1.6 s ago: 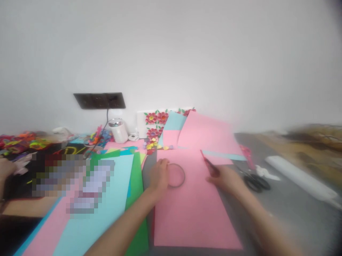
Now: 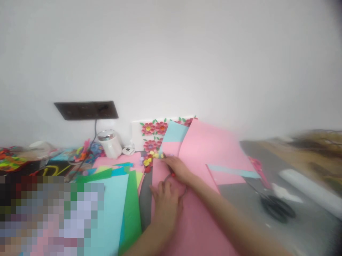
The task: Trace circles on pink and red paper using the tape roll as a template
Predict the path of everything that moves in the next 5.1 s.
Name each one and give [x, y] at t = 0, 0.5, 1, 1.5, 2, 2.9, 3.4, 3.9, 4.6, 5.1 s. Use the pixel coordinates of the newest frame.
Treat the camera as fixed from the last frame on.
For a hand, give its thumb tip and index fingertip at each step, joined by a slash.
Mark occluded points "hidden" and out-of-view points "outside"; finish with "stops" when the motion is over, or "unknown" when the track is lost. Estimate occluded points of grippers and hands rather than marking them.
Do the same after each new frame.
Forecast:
thin dark tape roll ring: [175, 186] [177, 190] [174, 181] [173, 178] stops
red and black pen: [169, 166] [174, 165] [185, 165] [183, 168] [184, 168] [186, 168] [183, 168] [183, 169] [181, 172] [183, 164]
pink paper sheet: [190, 212] [196, 215] [195, 212] stops
left hand: [175, 197]/[177, 195] [177, 205]/[179, 201] [169, 193]/[174, 189] [148, 197]/[151, 190] [136, 200]/[142, 182] [139, 209]/[149, 199] [168, 191]/[174, 183] [165, 194]/[175, 186] [172, 188]/[172, 186] [167, 190]/[171, 185]
right hand: [172, 173]/[160, 163] [175, 173]/[166, 164] [179, 162]/[174, 159] [176, 165]/[174, 163] [176, 165]/[174, 163] [178, 165]/[176, 163] [177, 167]/[174, 162] [180, 171]/[176, 162] [179, 175]/[174, 163] [176, 163]/[173, 159]

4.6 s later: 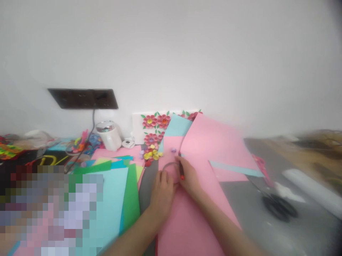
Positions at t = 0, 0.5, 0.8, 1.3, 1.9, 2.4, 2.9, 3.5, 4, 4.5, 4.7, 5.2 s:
red and black pen: [181, 167] [184, 159] [185, 163] [182, 164] [191, 154] [191, 154] [191, 153] [190, 154] [186, 150] [174, 148] [173, 147] [181, 147]
left hand: [172, 183]/[172, 180] [166, 185]/[171, 180] [165, 185]/[171, 181] [162, 186]/[172, 178] [167, 189]/[178, 176] [170, 192]/[181, 178] [173, 179]/[177, 169] [172, 177]/[178, 168] [172, 176]/[178, 168] [172, 177]/[180, 169] [172, 176]/[179, 169] [173, 174]/[180, 167]
right hand: [179, 170]/[175, 158] [177, 158]/[174, 154] [180, 159]/[177, 155] [182, 162]/[176, 156] [185, 150]/[179, 154] [182, 151]/[178, 158] [184, 149]/[182, 160] [181, 150]/[179, 158] [181, 150]/[182, 150] [173, 151]/[174, 144] [171, 151]/[171, 144] [180, 150]/[180, 145]

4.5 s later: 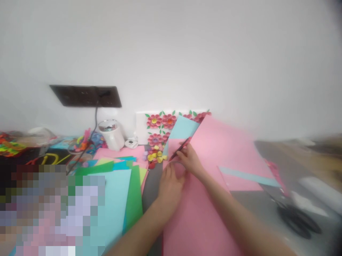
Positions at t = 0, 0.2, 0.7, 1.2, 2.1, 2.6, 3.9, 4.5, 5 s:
red and black pen: [180, 149] [178, 148] [187, 148] [204, 159] [209, 172] [208, 195] [202, 204] [185, 203] [189, 205]
right hand: [178, 152]/[179, 144] [177, 153]/[176, 145] [186, 151]/[186, 147] [200, 161]/[203, 157] [202, 171]/[198, 171] [200, 191]/[197, 192] [200, 203]/[189, 198] [184, 201]/[174, 197] [189, 207]/[180, 204]

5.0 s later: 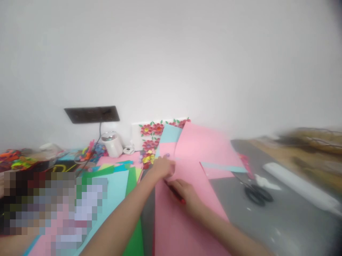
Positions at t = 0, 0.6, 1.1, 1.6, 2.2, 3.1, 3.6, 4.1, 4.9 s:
thin dark tape roll ring: [166, 170] [168, 171] hidden hidden hidden [170, 170] [179, 168] [188, 166] [189, 166]
red and black pen: [175, 191] [176, 145] [153, 160] [152, 156] [166, 149] [203, 159] [208, 157] stops
right hand: [175, 193]/[168, 192] [172, 148]/[172, 148] [151, 165]/[154, 162] [150, 162]/[153, 160] [164, 152]/[167, 152] [198, 157]/[199, 164] [203, 155]/[203, 160] unknown

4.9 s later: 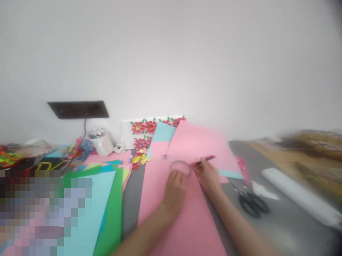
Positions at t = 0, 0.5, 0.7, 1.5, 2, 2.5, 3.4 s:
red and black pen: [204, 161] [208, 161] [206, 161] [186, 151] [192, 151] [206, 161] [211, 174]
left hand: [181, 178]/[188, 178] [182, 175]/[189, 174] [180, 176]/[188, 172] [185, 177]/[188, 172] [184, 176]/[188, 172] [184, 173]/[187, 175] [187, 172]/[189, 171]
right hand: [198, 159]/[198, 163] [201, 157]/[200, 162] [198, 158]/[198, 162] [182, 152]/[185, 148] [187, 154]/[189, 152] [198, 160]/[202, 158] [202, 174]/[202, 173]

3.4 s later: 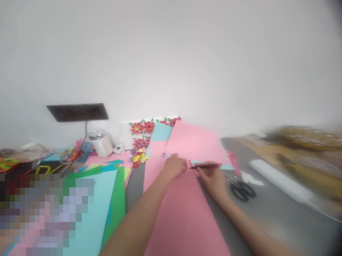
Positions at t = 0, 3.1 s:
red and black pen: [205, 166] [182, 141]
right hand: [197, 167]/[198, 167] [179, 144]/[181, 145]

